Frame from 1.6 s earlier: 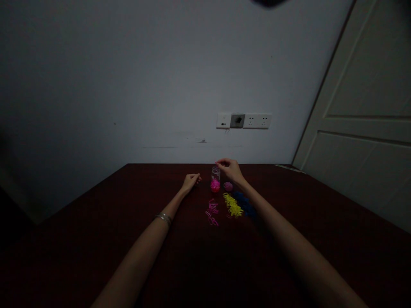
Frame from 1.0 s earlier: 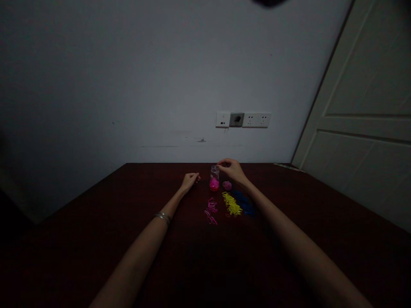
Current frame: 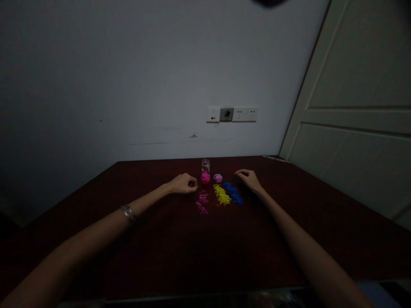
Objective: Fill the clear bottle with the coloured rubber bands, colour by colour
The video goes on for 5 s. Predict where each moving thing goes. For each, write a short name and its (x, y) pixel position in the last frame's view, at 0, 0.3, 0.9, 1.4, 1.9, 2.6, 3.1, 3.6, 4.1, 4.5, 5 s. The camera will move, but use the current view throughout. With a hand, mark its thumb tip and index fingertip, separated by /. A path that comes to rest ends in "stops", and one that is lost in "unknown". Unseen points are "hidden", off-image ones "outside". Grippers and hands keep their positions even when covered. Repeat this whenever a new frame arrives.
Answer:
bunch of pink rubber bands: (204, 198) (204, 198) (205, 196) (201, 166) (205, 158) (205, 158) hidden hidden hidden hidden hidden
left hand: (196, 188)/(196, 188) (201, 205)/(205, 195) (202, 199)/(203, 199) (202, 169)/(200, 169) (203, 161)/(203, 160) (203, 158)/(206, 159) (190, 172)/(190, 174) stops
right hand: (237, 173)/(235, 174) (236, 175)/(234, 175) (236, 175)/(234, 176) (236, 175)/(234, 176) (237, 174)/(235, 175) (237, 174)/(234, 175) (222, 200)/(218, 201) (222, 208)/(219, 209) (206, 197)/(201, 197) stops

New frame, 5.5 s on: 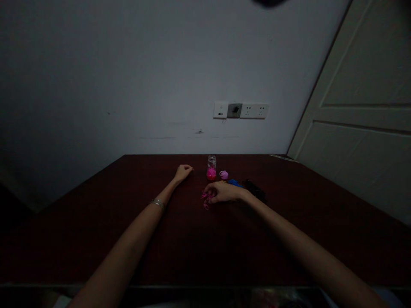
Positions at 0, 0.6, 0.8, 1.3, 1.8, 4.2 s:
bunch of pink rubber bands: (211, 198) (209, 196) (209, 195) (214, 156) (212, 153) hidden
right hand: (210, 204)/(204, 193) (213, 198)/(211, 201) (213, 196)/(209, 199) (215, 157)/(213, 157) (213, 153)/(212, 152) (213, 168)/(213, 169)

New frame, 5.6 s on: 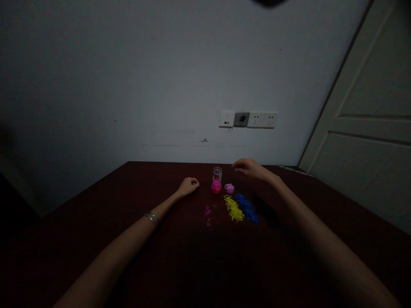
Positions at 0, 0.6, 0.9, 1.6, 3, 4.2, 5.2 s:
bunch of pink rubber bands: (207, 210) (207, 210) (207, 209) (208, 209) (219, 163) (219, 168) hidden
left hand: (198, 185)/(199, 187) (203, 205)/(205, 202) (204, 216)/(210, 207) (204, 211)/(206, 211) (217, 164)/(218, 164) (218, 167)/(218, 167) (202, 175)/(201, 178)
right hand: (237, 171)/(231, 170) (275, 193)/(273, 193) (279, 191)/(276, 192) (278, 193)/(276, 193) (278, 194)/(274, 193) (278, 193)/(274, 193) (246, 181)/(243, 180)

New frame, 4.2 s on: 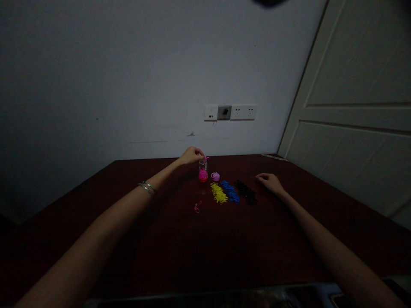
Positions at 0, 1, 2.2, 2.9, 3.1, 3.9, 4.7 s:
pink rubber band: hidden hidden (210, 173) (206, 156) (206, 156) hidden hidden
left hand: (203, 158)/(204, 158) (189, 167)/(189, 170) (189, 168)/(191, 174) (188, 167)/(190, 174) (187, 166)/(190, 174) (193, 206)/(195, 200) (197, 210)/(197, 210)
right hand: (258, 178)/(256, 179) (229, 169)/(227, 168) (211, 173)/(211, 174) (207, 158)/(206, 158) (207, 157)/(206, 158) (252, 179)/(251, 180) (259, 185)/(257, 185)

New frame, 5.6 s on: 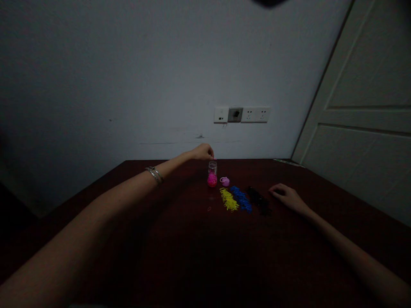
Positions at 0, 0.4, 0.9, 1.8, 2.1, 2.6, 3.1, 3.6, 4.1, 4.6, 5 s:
left hand: (212, 160)/(213, 160) (213, 162)/(213, 162) (211, 158)/(211, 159) (199, 173)/(200, 180) (199, 173)/(200, 180) (198, 174)/(200, 180) (197, 173)/(199, 180) (197, 173)/(199, 179) (196, 173)/(198, 179) (194, 166)/(196, 170) (199, 167)/(200, 174)
right hand: (271, 192)/(270, 193) (272, 192)/(269, 192) (272, 192)/(270, 192) (252, 191)/(248, 190) (217, 209)/(208, 200) (209, 207)/(200, 201) (218, 158)/(213, 150) (219, 159)/(213, 152) (230, 188)/(227, 187) (234, 209)/(227, 202) (234, 207)/(229, 204)

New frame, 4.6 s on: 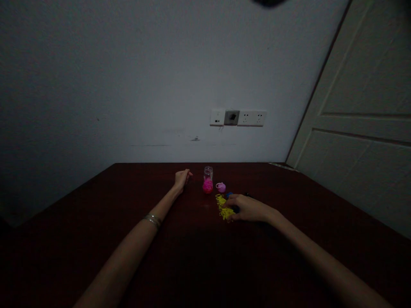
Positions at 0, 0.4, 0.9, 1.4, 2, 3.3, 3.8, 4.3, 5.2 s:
bunch of yellow rubber bands: hidden hidden (225, 206) (222, 178) (209, 163) (209, 179) stops
bunch of yellow rubber bands: hidden hidden hidden hidden hidden hidden (227, 210) (220, 193) (210, 165)
left hand: (189, 170)/(191, 175) (194, 171)/(196, 179) (198, 170)/(198, 168) (210, 186)/(212, 175) (211, 187)/(212, 180) stops
right hand: (231, 219)/(223, 210) (231, 216)/(225, 213) (230, 209)/(225, 210) (223, 180)/(221, 181) (212, 165)/(208, 165) (230, 198)/(225, 197) (232, 215)/(230, 214) unknown

